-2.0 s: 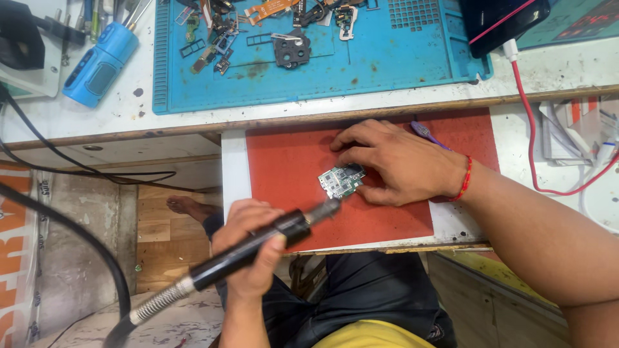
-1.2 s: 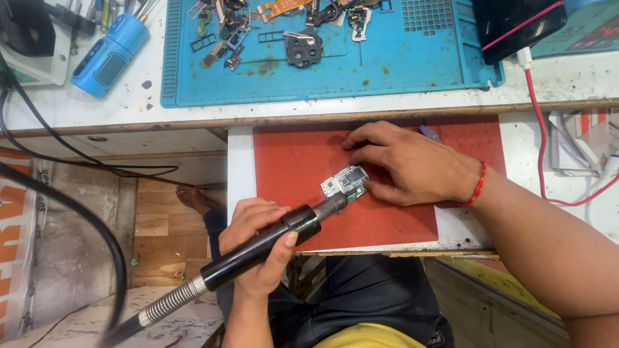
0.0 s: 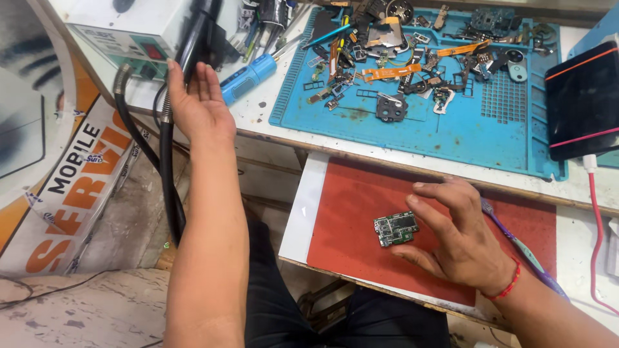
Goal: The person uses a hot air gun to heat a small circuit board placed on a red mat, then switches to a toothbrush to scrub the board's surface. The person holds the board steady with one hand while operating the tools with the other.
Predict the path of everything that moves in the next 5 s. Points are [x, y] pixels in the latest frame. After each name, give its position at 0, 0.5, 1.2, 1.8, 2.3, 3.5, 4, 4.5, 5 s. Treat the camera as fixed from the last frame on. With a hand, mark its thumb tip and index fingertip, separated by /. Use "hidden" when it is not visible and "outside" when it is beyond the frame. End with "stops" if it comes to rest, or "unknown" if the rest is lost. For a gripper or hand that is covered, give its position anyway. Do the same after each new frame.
black hot air gun: [193, 41] [205, 67] stops
purple toothbrush: [520, 246] [505, 244] [487, 241] [473, 265] [423, 238] [405, 247] [411, 256] [409, 241] [427, 229]
left hand: [165, 58]/[178, 52] [252, 131]/[252, 131] [391, 243]/[381, 217] [396, 240]/[380, 215] [390, 246]/[372, 220] [393, 253]/[378, 222] [392, 256]/[377, 220] [389, 249]/[370, 203] [389, 252]/[375, 221]
right hand: [394, 251]/[409, 199] [451, 197]/[453, 189] [486, 234]/[492, 230] [470, 273]/[479, 255] [424, 253]/[416, 233] [438, 292]/[411, 245] [450, 304]/[421, 255] [433, 280]/[406, 235] [444, 282]/[431, 234]

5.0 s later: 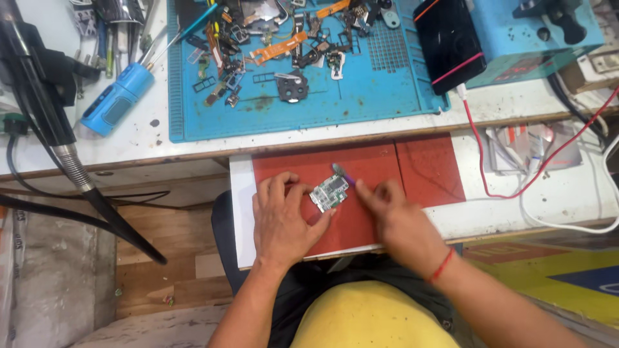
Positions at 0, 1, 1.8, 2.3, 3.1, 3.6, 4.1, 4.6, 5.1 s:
purple toothbrush: [354, 185] [350, 211] [348, 214] [343, 210] [347, 216] [355, 196] [358, 181] [347, 198] [338, 203]
right hand: [382, 220]/[360, 185] [385, 232]/[354, 206] [386, 240]/[354, 207] [382, 234]/[345, 205] [384, 235]/[351, 207] [388, 225]/[358, 192] [387, 212]/[364, 183] [377, 224]/[350, 196] [376, 224]/[338, 195]

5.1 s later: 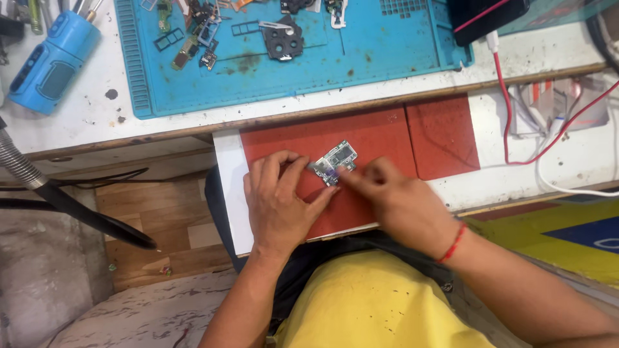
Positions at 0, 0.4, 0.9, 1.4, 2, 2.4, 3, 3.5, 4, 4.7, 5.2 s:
purple toothbrush: [338, 175] [332, 183] [350, 151] [355, 164] [359, 153] [356, 156] [344, 177] [355, 161] [361, 148] [348, 167] [338, 176]
right hand: [378, 195]/[338, 166] [379, 203]/[337, 175] [388, 181]/[356, 152] [394, 191]/[359, 162] [393, 187]/[363, 153] [393, 180]/[362, 154] [388, 197]/[349, 170] [390, 189]/[360, 156] [394, 184]/[365, 149] [386, 194]/[350, 163] [384, 195]/[346, 167]

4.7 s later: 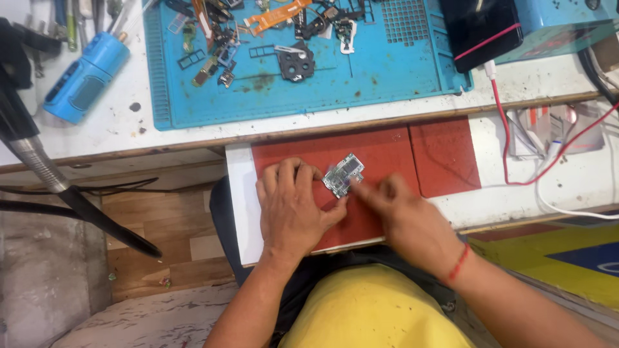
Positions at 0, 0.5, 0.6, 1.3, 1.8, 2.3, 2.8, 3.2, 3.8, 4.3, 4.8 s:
purple toothbrush: [353, 184] [343, 192] [360, 169] [360, 163] [345, 183] [345, 188] [356, 176] [345, 192] [360, 175] [349, 178] [349, 184]
right hand: [390, 212]/[355, 181] [388, 213]/[351, 184] [393, 201]/[362, 167] [397, 194]/[365, 164] [383, 205]/[347, 176] [390, 209]/[352, 183] [392, 203]/[362, 176] [392, 214]/[353, 184] [400, 208]/[367, 169] [387, 205]/[355, 173] [391, 206]/[358, 178]

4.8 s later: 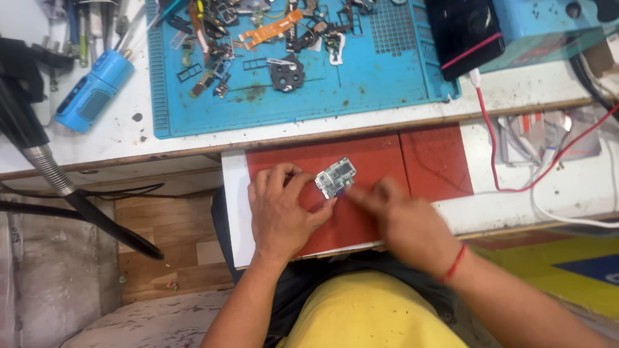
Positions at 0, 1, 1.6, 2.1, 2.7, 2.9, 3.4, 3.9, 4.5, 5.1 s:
purple toothbrush: [344, 191] [328, 182] [357, 168] [351, 182] [350, 169] [349, 182] [353, 168] [339, 200] [353, 182] [354, 186]
right hand: [386, 214]/[353, 186] [378, 219]/[344, 186] [383, 203]/[360, 170] [383, 212]/[354, 178] [385, 204]/[356, 169] [383, 208]/[352, 178] [386, 200]/[359, 168] [382, 223]/[344, 191] [389, 216]/[357, 179] [389, 216]/[359, 185]

